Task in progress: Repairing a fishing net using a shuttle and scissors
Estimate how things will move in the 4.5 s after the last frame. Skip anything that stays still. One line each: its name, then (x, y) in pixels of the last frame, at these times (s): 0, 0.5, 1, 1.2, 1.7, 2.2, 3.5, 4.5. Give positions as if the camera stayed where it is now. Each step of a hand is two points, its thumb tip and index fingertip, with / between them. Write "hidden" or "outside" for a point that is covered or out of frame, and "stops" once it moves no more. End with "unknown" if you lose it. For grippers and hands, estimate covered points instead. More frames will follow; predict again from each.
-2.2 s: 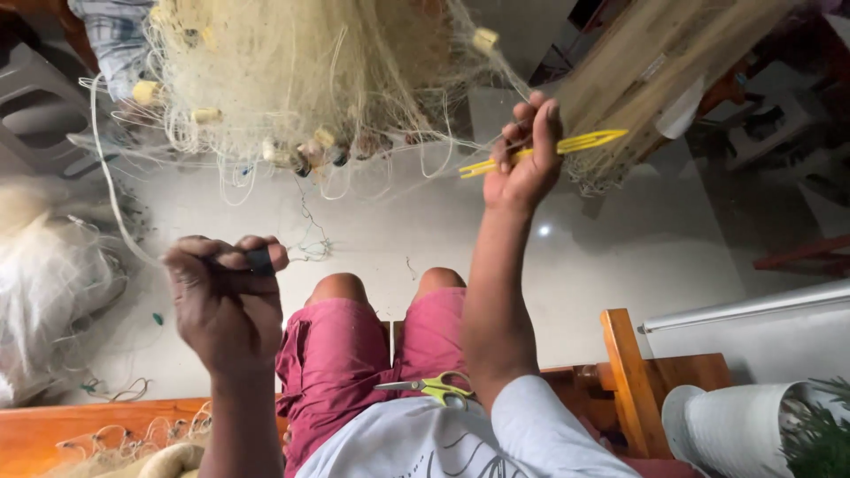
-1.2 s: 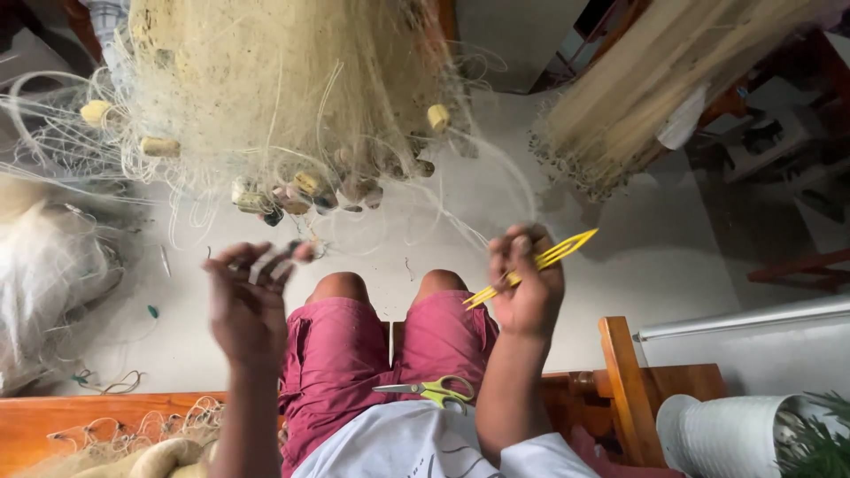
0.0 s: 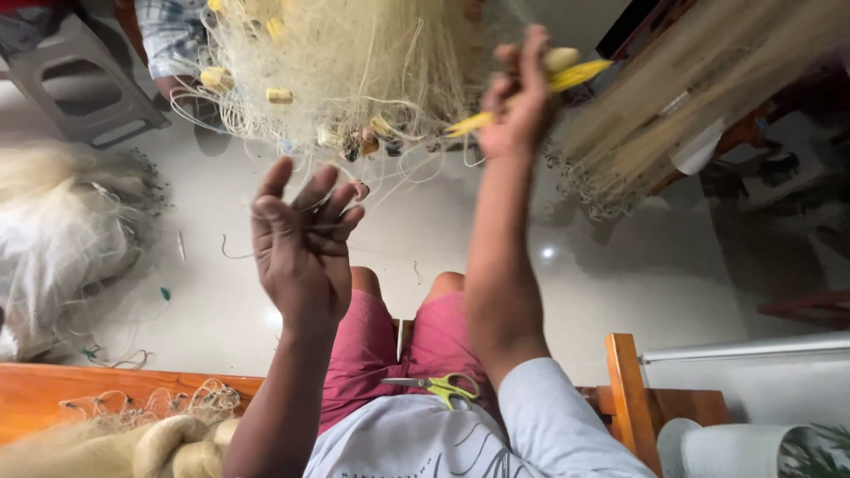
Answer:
yellow netting shuttle: (529, 97) (623, 209) (578, 261) (556, 272) (454, 288) (404, 232) (548, 258) (566, 273)
pale fishing net with floats and sinkers: (345, 73) (345, 91) (359, 105) (360, 104) (334, 93) (342, 77) (341, 98) (364, 91)
left hand: (266, 209)/(284, 164) (295, 231)/(315, 218) (209, 268)/(231, 262) (187, 264)/(199, 263) (402, 294)/(419, 269) (270, 242)/(293, 189) (106, 234)/(129, 222) (150, 190)/(165, 185)
right hand: (544, 42)/(536, 23) (627, 172)/(639, 169) (601, 248)/(582, 235) (572, 249)/(555, 243) (458, 259)/(446, 243) (420, 190)/(359, 184) (553, 227)/(539, 209) (568, 241)/(548, 228)

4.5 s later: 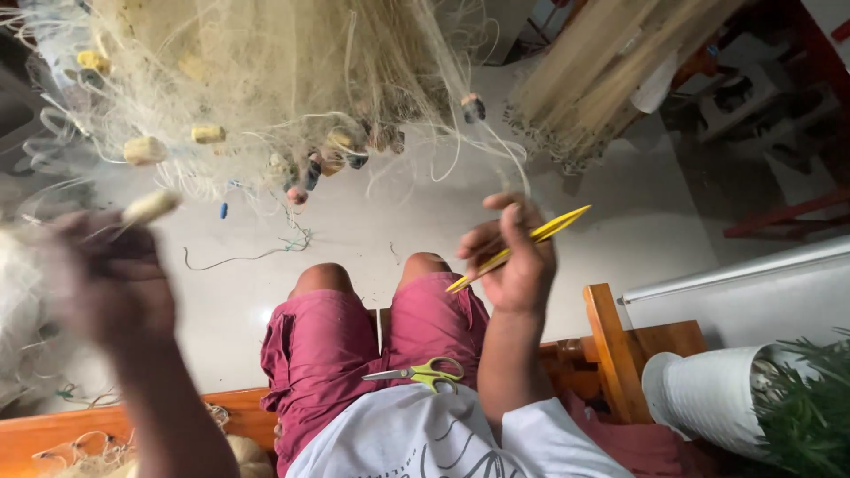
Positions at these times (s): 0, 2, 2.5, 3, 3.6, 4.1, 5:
yellow netting shuttle: (518, 248) hidden hidden (792, 298) (605, 243) (472, 232) (438, 258)
pale fishing net with floats and sinkers: (272, 86) (190, 82) (271, 90) (331, 96) (280, 102) (234, 103) (228, 99)
left hand: (59, 228)/(75, 220) outside unknown

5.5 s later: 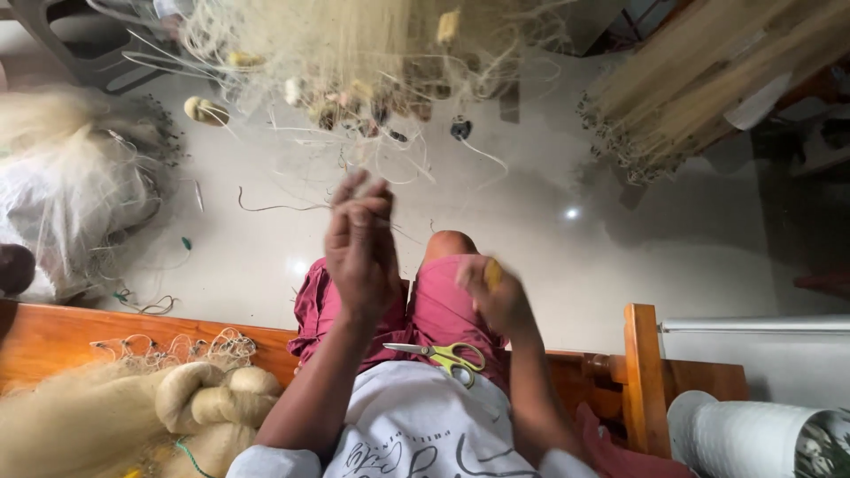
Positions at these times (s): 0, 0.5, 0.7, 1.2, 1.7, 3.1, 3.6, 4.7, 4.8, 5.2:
yellow netting shuttle: (493, 275) (511, 375) (517, 374) (520, 340) (524, 296) (515, 270) (510, 249) (503, 257) (505, 257) (517, 288)
green-handled scissors: (440, 353) (430, 352) (432, 356) (463, 324) (503, 271) (529, 223) (538, 214) (535, 226) (538, 225) (508, 261)
pale fishing net with floats and sinkers: (359, 60) (366, 61) (369, 67) (375, 78) (389, 94) (382, 85) (373, 83) (387, 90) (394, 90) (405, 89)
left hand: (355, 208)/(377, 205) (363, 222)/(386, 222) (372, 219)/(396, 217) (416, 222)/(414, 210) (431, 230)/(431, 225) (438, 232)/(446, 235) (426, 228)/(452, 217) (415, 225)/(414, 233) (438, 231)/(416, 240) (435, 223)/(413, 235)
right hand: (464, 271)/(463, 289) (457, 376)/(447, 336) (454, 376)/(443, 339) (475, 344)/(467, 314) (498, 285)/(513, 247) (506, 247)/(516, 218) (479, 223)/(515, 207) (472, 226)/(506, 214) (475, 228)/(507, 215) (474, 277)/(507, 243)

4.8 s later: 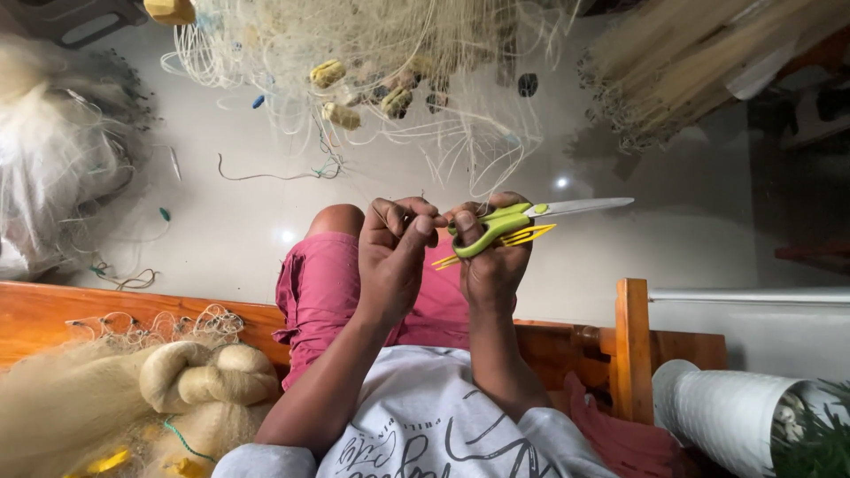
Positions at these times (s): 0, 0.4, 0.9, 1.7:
yellow netting shuttle: (494, 246) (506, 277) (490, 277) (501, 287)
green-handled scissors: (530, 212) (497, 249) (465, 248) (476, 262)
pale fishing net with floats and sinkers: (372, 60) (384, 59) (369, 54) (349, 58)
left hand: (423, 219)/(399, 229) (419, 212)/(396, 224) (428, 217)/(402, 234) (414, 220)/(391, 212)
right hand: (462, 215)/(497, 201) (461, 265)/(496, 229) (454, 266)/(470, 227) (463, 283)/(476, 241)

